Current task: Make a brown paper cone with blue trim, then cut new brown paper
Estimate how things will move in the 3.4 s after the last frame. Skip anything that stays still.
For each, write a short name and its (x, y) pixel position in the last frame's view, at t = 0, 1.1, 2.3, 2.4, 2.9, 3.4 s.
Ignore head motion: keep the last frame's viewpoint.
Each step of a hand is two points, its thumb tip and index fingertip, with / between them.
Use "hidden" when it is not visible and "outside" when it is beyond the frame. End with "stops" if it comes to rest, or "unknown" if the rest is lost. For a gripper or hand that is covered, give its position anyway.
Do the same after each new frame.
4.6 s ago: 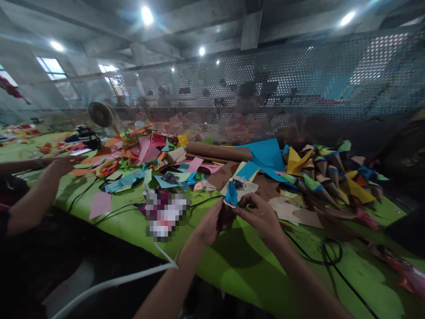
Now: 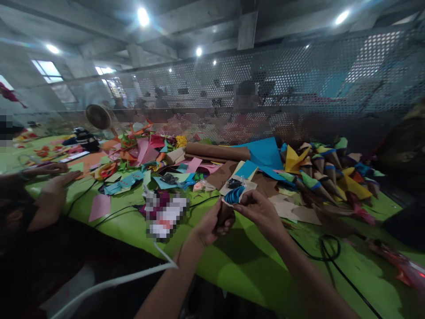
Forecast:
left hand: (224, 195)/(232, 214) (225, 195)/(231, 214) (223, 194)/(235, 210) (222, 194)/(235, 212) (229, 200)/(232, 204) (236, 205)/(232, 201)
right hand: (234, 206)/(243, 204) (235, 203)/(244, 207) (241, 198)/(248, 204) (239, 200)/(246, 205) (235, 201)/(245, 208) (241, 201)/(243, 204)

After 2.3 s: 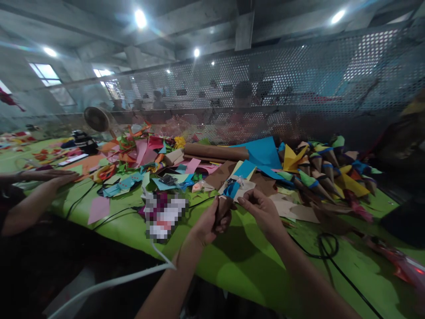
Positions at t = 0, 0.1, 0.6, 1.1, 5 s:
left hand: (221, 194)/(234, 210) (220, 194)/(233, 212) (227, 200)/(230, 204) (234, 205)/(230, 201) (225, 207)/(218, 206)
right hand: (238, 198)/(246, 203) (237, 199)/(244, 204) (233, 201)/(243, 208) (238, 201)/(241, 203) (222, 223)/(223, 216)

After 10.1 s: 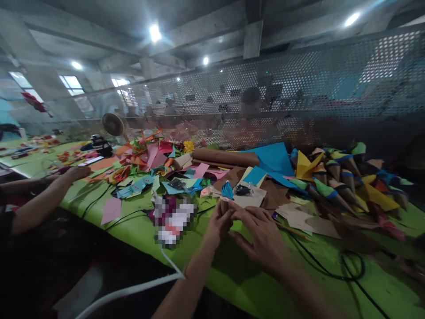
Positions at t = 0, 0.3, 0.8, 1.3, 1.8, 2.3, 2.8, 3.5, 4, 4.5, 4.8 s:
brown paper cone with blue top: (226, 198) (227, 198) (228, 198) (227, 198) (231, 201) (236, 206) (240, 209) (259, 229) stops
small clear plastic packet of white trim: (207, 191) (207, 191) (207, 191) (207, 191) (207, 191) (207, 191) (207, 191) (207, 189) (209, 180) (250, 195) (250, 200)
left hand: (238, 209)/(229, 206) (238, 209)/(231, 208) (237, 208)/(233, 206) (232, 207)/(232, 207) (239, 209)/(238, 210) (233, 208)/(237, 220) (233, 202)/(238, 225) (208, 191)/(205, 188) (211, 182)/(212, 177) (252, 201)/(246, 192) (250, 203)/(247, 192)
right hand: (233, 231)/(232, 220) (234, 229)/(230, 214) (234, 229)/(232, 221) (235, 229)/(233, 219) (254, 210)/(254, 202) (266, 203)/(264, 198) (271, 199)/(268, 194) (265, 199)/(263, 193) (260, 203)/(258, 197) (261, 200)/(260, 204) (260, 202)/(260, 207)

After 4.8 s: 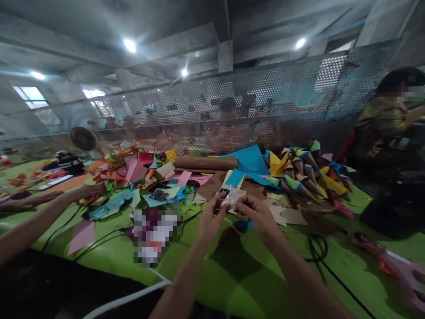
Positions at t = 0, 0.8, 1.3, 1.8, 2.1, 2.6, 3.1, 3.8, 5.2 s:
small clear plastic packet of white trim: (230, 201) (230, 204) (227, 206) (223, 207) (223, 207) (228, 207) (225, 207) stops
left hand: (229, 205)/(227, 194) (231, 209)/(229, 206) (231, 208)/(228, 207) (225, 209)/(222, 207) (228, 209)/(226, 209) (229, 208)/(229, 208) (228, 206)/(224, 205) stops
right hand: (236, 202)/(238, 207) (240, 202)/(242, 206) (236, 204)/(235, 200) (230, 210)/(229, 208) (229, 209)/(230, 206) (234, 209)/(238, 202) (234, 208)/(233, 206) (231, 211)/(228, 209) (233, 211)/(232, 211)

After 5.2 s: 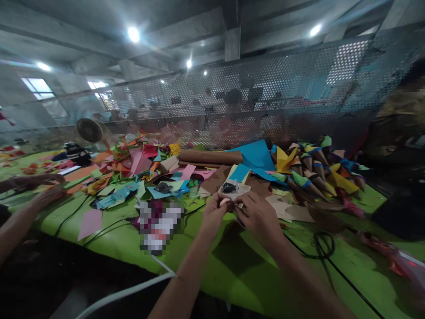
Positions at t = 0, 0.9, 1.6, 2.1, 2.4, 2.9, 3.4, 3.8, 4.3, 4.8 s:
small clear plastic packet of white trim: (228, 203) (227, 203) (227, 202) (212, 195) (209, 195) (207, 197) (208, 198) (212, 199) (224, 203) (226, 203)
left hand: (233, 202)/(229, 203) (230, 198)/(227, 203) (233, 202)/(229, 202) (218, 195)/(214, 195) (214, 194)/(209, 194) (213, 196)/(209, 195) (213, 198)/(210, 198) (217, 195)/(214, 196) (231, 203)/(226, 201) (232, 204)/(227, 203)
right hand: (238, 206)/(237, 206) (236, 205)/(240, 206) (237, 203)/(237, 202) (240, 200)/(242, 200) (241, 200)/(246, 199) (249, 192)/(250, 199) (251, 190)/(251, 198) (247, 194)/(249, 197) (238, 204)/(233, 204) (235, 205)/(234, 206)

